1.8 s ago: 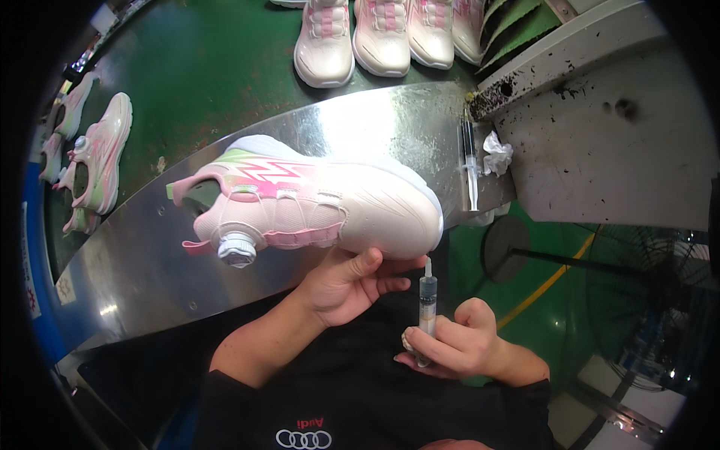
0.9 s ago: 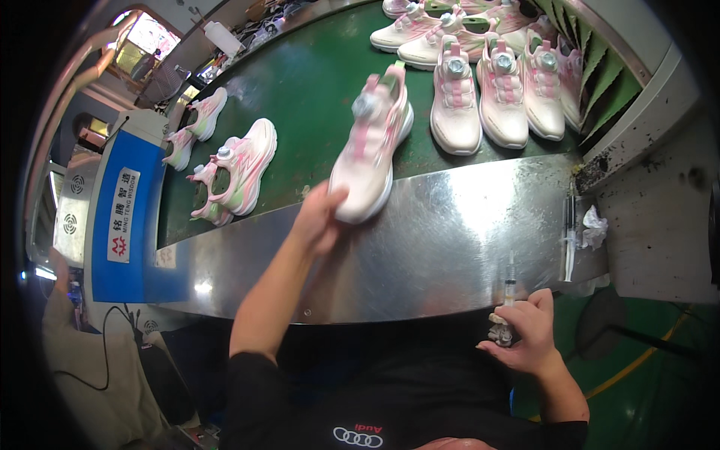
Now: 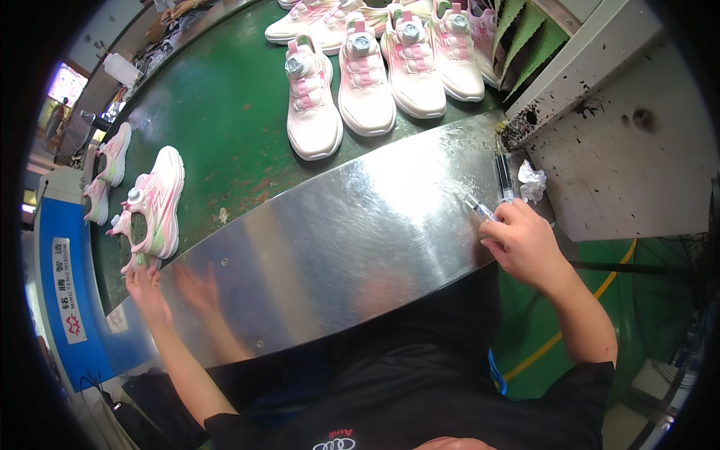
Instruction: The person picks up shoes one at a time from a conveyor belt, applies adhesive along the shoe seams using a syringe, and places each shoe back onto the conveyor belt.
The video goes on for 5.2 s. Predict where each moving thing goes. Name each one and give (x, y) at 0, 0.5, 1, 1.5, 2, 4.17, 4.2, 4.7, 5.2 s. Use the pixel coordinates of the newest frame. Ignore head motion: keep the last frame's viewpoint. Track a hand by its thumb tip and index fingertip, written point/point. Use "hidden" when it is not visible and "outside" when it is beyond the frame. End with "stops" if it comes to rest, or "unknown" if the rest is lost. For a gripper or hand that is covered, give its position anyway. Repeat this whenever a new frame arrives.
pink and white sneaker: (158, 205) (170, 203) (201, 249) (258, 268) (288, 266) (294, 313) (292, 312) (287, 291) (287, 273)
clear syringe with padded plunger: (484, 213) (476, 225) (464, 253) (466, 234) (477, 239) (353, 299) (357, 297) (374, 281) (397, 303)
left hand: (136, 269)/(132, 263) (164, 223)/(139, 211) (192, 298)/(148, 266) (191, 231)/(200, 226) (245, 194)/(238, 181) (285, 316)/(254, 242) (285, 314)/(251, 241) (247, 269)/(250, 210) (225, 233)/(251, 198)
right hand: (490, 242)/(490, 236) (481, 256)/(483, 247) (466, 310)/(460, 273) (457, 291)/(457, 246) (474, 272)/(473, 231) (505, 396)/(397, 314) (512, 394)/(398, 314) (488, 363)/(412, 297) (474, 365)/(415, 309)

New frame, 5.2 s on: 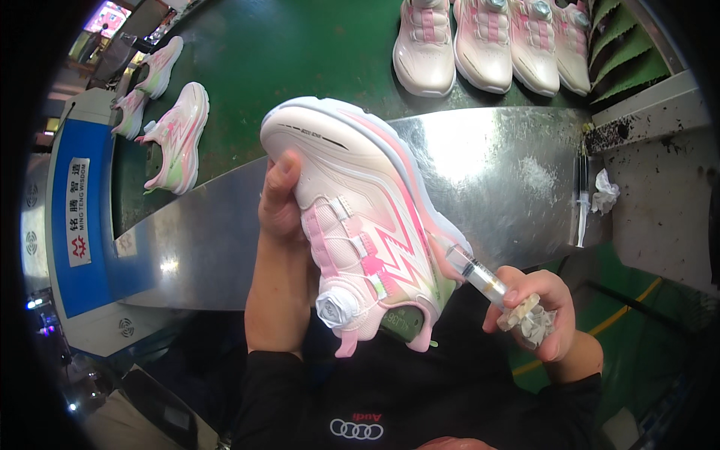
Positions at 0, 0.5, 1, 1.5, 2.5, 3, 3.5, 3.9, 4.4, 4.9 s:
pink and white sneaker: (360, 219) (367, 218) (370, 219) (344, 228) (377, 267) (407, 262) (452, 260) (465, 254) (475, 242) (434, 232)
clear syringe with padded plunger: (486, 282) (490, 309) (489, 310) (478, 288) (462, 303) (518, 358) (556, 363) (549, 357) (533, 346) (548, 345)
left hand: (288, 156)/(325, 123) (280, 139)/(331, 119) (284, 132)/(327, 119) (244, 194)/(282, 188) (352, 362)/(359, 301) (429, 350)/(457, 300) (478, 313)/(499, 280) (492, 298)/(515, 274) (502, 287)/(531, 272) (502, 288)/(523, 273)
right hand: (552, 366)/(501, 293) (548, 387)/(512, 330) (534, 386)/(509, 332) (504, 364)/(490, 312) (475, 389)/(473, 339) (528, 445)/(525, 394) outside/(553, 403) (514, 429)/(535, 397) (500, 383)/(512, 377) (502, 395)/(521, 389)

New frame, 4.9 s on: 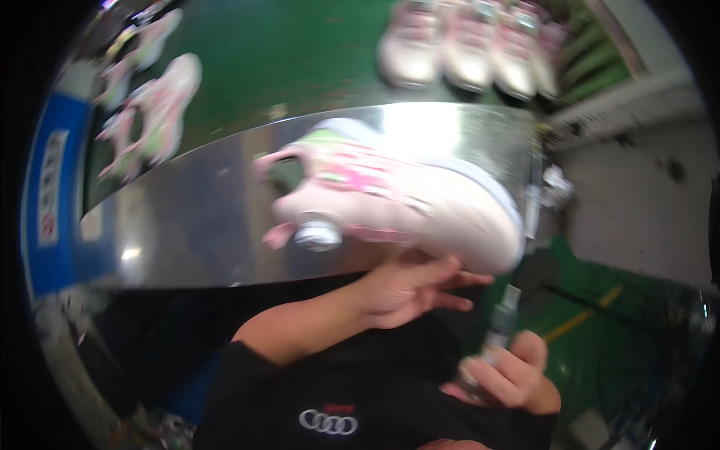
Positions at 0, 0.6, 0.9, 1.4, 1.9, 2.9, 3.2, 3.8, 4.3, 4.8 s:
pink and white sneaker: (388, 200) (323, 179) (359, 31) (386, 35) stops
pink and white sneaker: (165, 110) (165, 110) (165, 110) (165, 110) (183, 99) (251, 177) (254, 174) (331, 189) (302, 220) (274, 224)
clear syringe with padded plunger: (501, 324) (465, 188) (462, 186) (469, 191) (469, 188) (490, 205) (480, 211) (496, 202) (442, 209) (415, 209)
left hand: (452, 260)/(474, 250) (273, 253)/(287, 217) (331, 60)/(338, 60) (255, 110)/(246, 96) (187, 118)/(158, 102) (195, 154)/(198, 136) (235, 101)/(250, 107) (296, 150)/(306, 97) (322, 224)/(311, 130) (321, 253)/(313, 140)
right hand: (456, 376)/(475, 366) (441, 240)/(460, 202) (440, 240)/(455, 201) (445, 243)/(460, 206) (440, 241)/(458, 203) (457, 245)/(478, 208) (453, 248)/(471, 210) (520, 324)/(508, 217) (628, 322)/(507, 239) (621, 312)/(481, 221)

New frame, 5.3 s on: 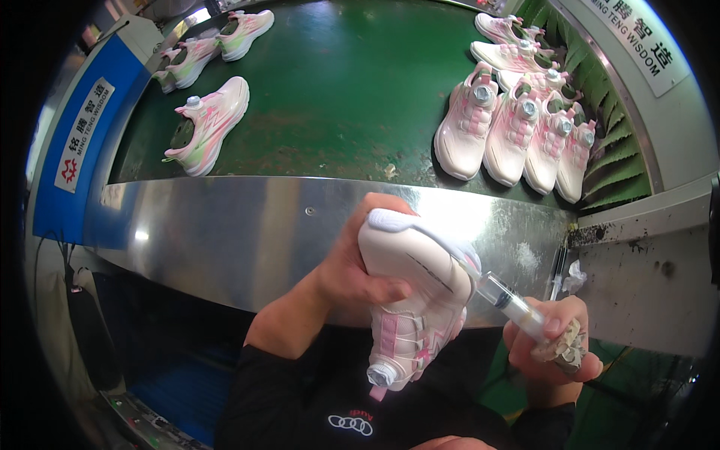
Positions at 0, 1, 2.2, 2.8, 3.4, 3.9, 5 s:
pink and white sneaker: (416, 295) (410, 259) (365, 264) (333, 288) (380, 302) (418, 297) (493, 293)
clear syringe with padded plunger: (513, 306) (474, 331) (463, 337) (445, 328) (449, 336) (487, 382) (504, 385)
left hand: (405, 297)/(407, 212) (353, 183)/(391, 177) (317, 171)/(341, 182) (252, 289)/(264, 279) (340, 380)/(346, 331) (404, 375)/(427, 346) (479, 329)/(501, 319)
right hand: (596, 380)/(544, 329) (522, 392)/(486, 351) (487, 398)/(473, 359) (452, 390)/(452, 354) (455, 406)/(458, 364) (500, 448)/(496, 408) (478, 421)/(493, 408)

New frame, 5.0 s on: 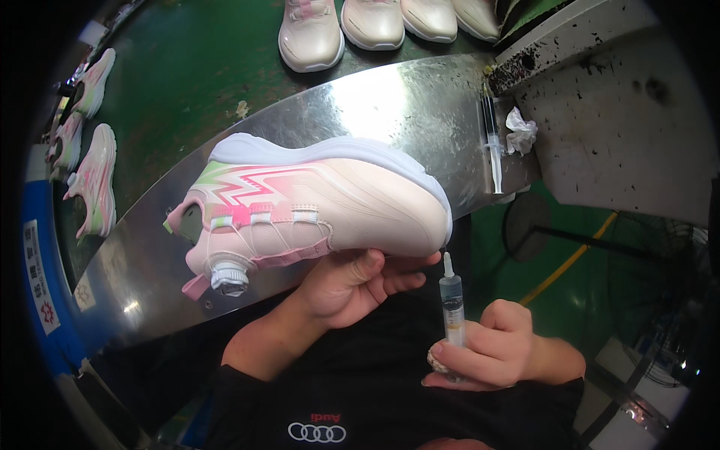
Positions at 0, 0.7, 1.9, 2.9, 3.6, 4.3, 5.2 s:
pink and white sneaker: (315, 211) (284, 209) (219, 27) (218, 34) stops
pink and white sneaker: (95, 180) (95, 180) (95, 180) (100, 171) (195, 216) (263, 199) (242, 262)
clear syringe with padded plunger: (453, 312) (443, 305) (409, 148) (423, 151) (430, 148) (475, 186) (303, 242)
left hand: (371, 253)/(412, 223) (361, 244)/(410, 224) (228, 70)/(245, 71) (108, 180)/(87, 180) (224, 307)/(165, 246) (236, 108)/(215, 100) (245, 271)/(215, 178)
right hand: (435, 366)/(442, 351) (427, 343)/(428, 337) (393, 204)/(402, 169) (401, 203)/(414, 167) (408, 204)/(422, 167) (467, 205)/(467, 167) (602, 397)/(377, 285)

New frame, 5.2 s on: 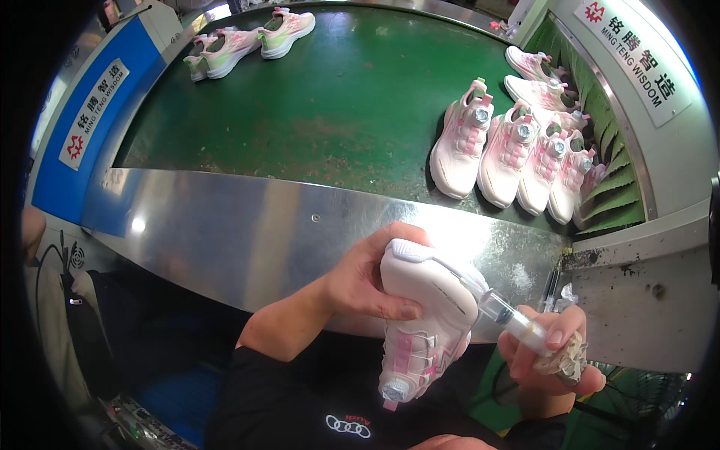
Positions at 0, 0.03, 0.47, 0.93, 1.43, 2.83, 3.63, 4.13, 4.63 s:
pink and white sneaker: (428, 315) (427, 315) (422, 321) (422, 314) (440, 291) (426, 282) (372, 288) (358, 302) (396, 323)
clear syringe with padded plunger: (515, 323) (514, 323) (504, 325) (507, 323) (501, 320) (469, 371) (457, 359) (444, 351) (449, 357)
left hand: (410, 320)/(428, 248) (412, 322)/(430, 249) (413, 332)/(436, 257) (408, 322)/(427, 243) (395, 290)/(404, 211) (366, 196)/(395, 198) (300, 202)/(320, 210) (257, 285)/(267, 286) (318, 388)/(327, 340)
right hand: (610, 383)/(551, 346) (608, 386)/(550, 347) (600, 396)/(540, 346) (589, 396)/(538, 346) (564, 386)/(526, 343) (499, 429)/(481, 391) (468, 419)/(464, 383) (447, 414)/(449, 377) (449, 421)/(454, 384)

